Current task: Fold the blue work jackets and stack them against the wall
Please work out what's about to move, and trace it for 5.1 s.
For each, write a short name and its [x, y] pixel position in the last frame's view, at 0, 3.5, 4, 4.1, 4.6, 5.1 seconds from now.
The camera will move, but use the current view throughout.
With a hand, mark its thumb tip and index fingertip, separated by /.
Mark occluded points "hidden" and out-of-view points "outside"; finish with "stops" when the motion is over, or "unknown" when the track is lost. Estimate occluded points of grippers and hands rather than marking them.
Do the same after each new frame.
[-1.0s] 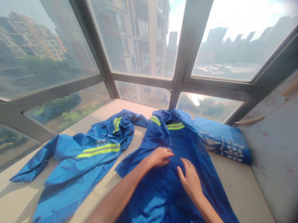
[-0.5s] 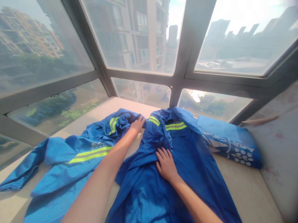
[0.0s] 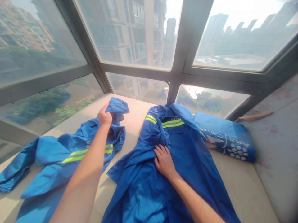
dark blue work jacket with reflective stripes: [165, 161] [162, 163] [162, 162] [162, 162] [164, 171] [163, 174]
lighter blue crumpled work jacket: [74, 162] [56, 165] stops
left hand: [99, 114]/[101, 106] [119, 148]/[121, 143] [123, 137]/[122, 137] [119, 138]/[118, 137] [139, 185]/[148, 182] [142, 207]/[138, 196]

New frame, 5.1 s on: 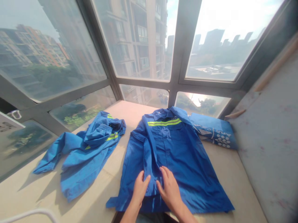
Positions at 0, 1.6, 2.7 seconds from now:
left hand: [150, 175]/[147, 172] [126, 193]/[124, 182] [144, 166]/[144, 157]
right hand: [161, 182]/[160, 169] [162, 191]/[159, 182] [169, 183]/[168, 171]

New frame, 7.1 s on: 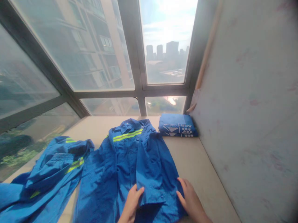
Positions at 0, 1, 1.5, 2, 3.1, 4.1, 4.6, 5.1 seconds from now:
dark blue work jacket with reflective stripes: [131, 168] [130, 168] [129, 171] [128, 172] [129, 174] [132, 175] [134, 175] [136, 176]
left hand: [146, 185]/[145, 183] [146, 192]/[145, 190] unknown
right hand: [180, 189]/[176, 179] [158, 135]/[159, 134] [167, 138]/[167, 137] [160, 146]/[160, 144] [180, 191]/[177, 187] [181, 198]/[182, 199] [180, 196]/[178, 196] [187, 198]/[186, 195]

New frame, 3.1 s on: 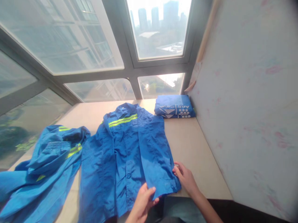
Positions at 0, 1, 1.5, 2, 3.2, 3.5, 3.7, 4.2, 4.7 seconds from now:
dark blue work jacket with reflective stripes: [128, 156] [131, 156] [133, 156] [135, 156] [136, 152] stops
left hand: [157, 188]/[155, 183] [112, 198]/[114, 196] [86, 214]/[85, 217] outside [131, 127]/[132, 123] [130, 122]/[128, 118] stops
right hand: [174, 168]/[172, 165] [175, 174]/[176, 174] [174, 173]/[173, 172] [180, 173]/[180, 170] [151, 143]/[147, 141] [149, 141]/[148, 142] [139, 122]/[138, 124] unknown

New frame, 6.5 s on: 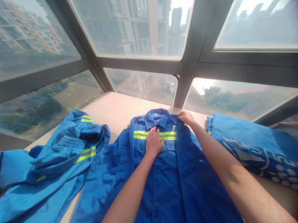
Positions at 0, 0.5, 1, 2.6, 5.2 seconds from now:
dark blue work jacket with reflective stripes: [156, 173] [157, 173] [158, 171] [150, 182] [148, 179]
left hand: [162, 137]/[159, 129] [162, 137]/[159, 129] [162, 138]/[160, 130] [193, 185]/[192, 177] outside
right hand: [179, 117]/[178, 118] [165, 117]/[164, 115] [140, 120]/[139, 119] outside [169, 165]/[167, 153]

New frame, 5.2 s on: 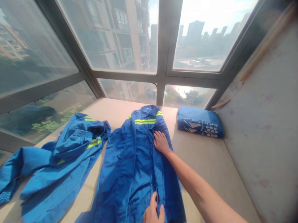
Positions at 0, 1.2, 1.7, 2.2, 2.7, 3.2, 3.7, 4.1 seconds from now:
dark blue work jacket with reflective stripes: [142, 162] [149, 155] [152, 154] [160, 153] [161, 150] [164, 149] [167, 153] [167, 153]
left hand: [161, 206]/[158, 192] [117, 195]/[113, 187] unknown
right hand: [155, 140]/[154, 134] [149, 148]/[145, 143] [118, 134]/[120, 129] [145, 122]/[145, 119] [152, 136]/[148, 132] [188, 197]/[182, 189] [188, 190]/[184, 183] [179, 196]/[175, 191]

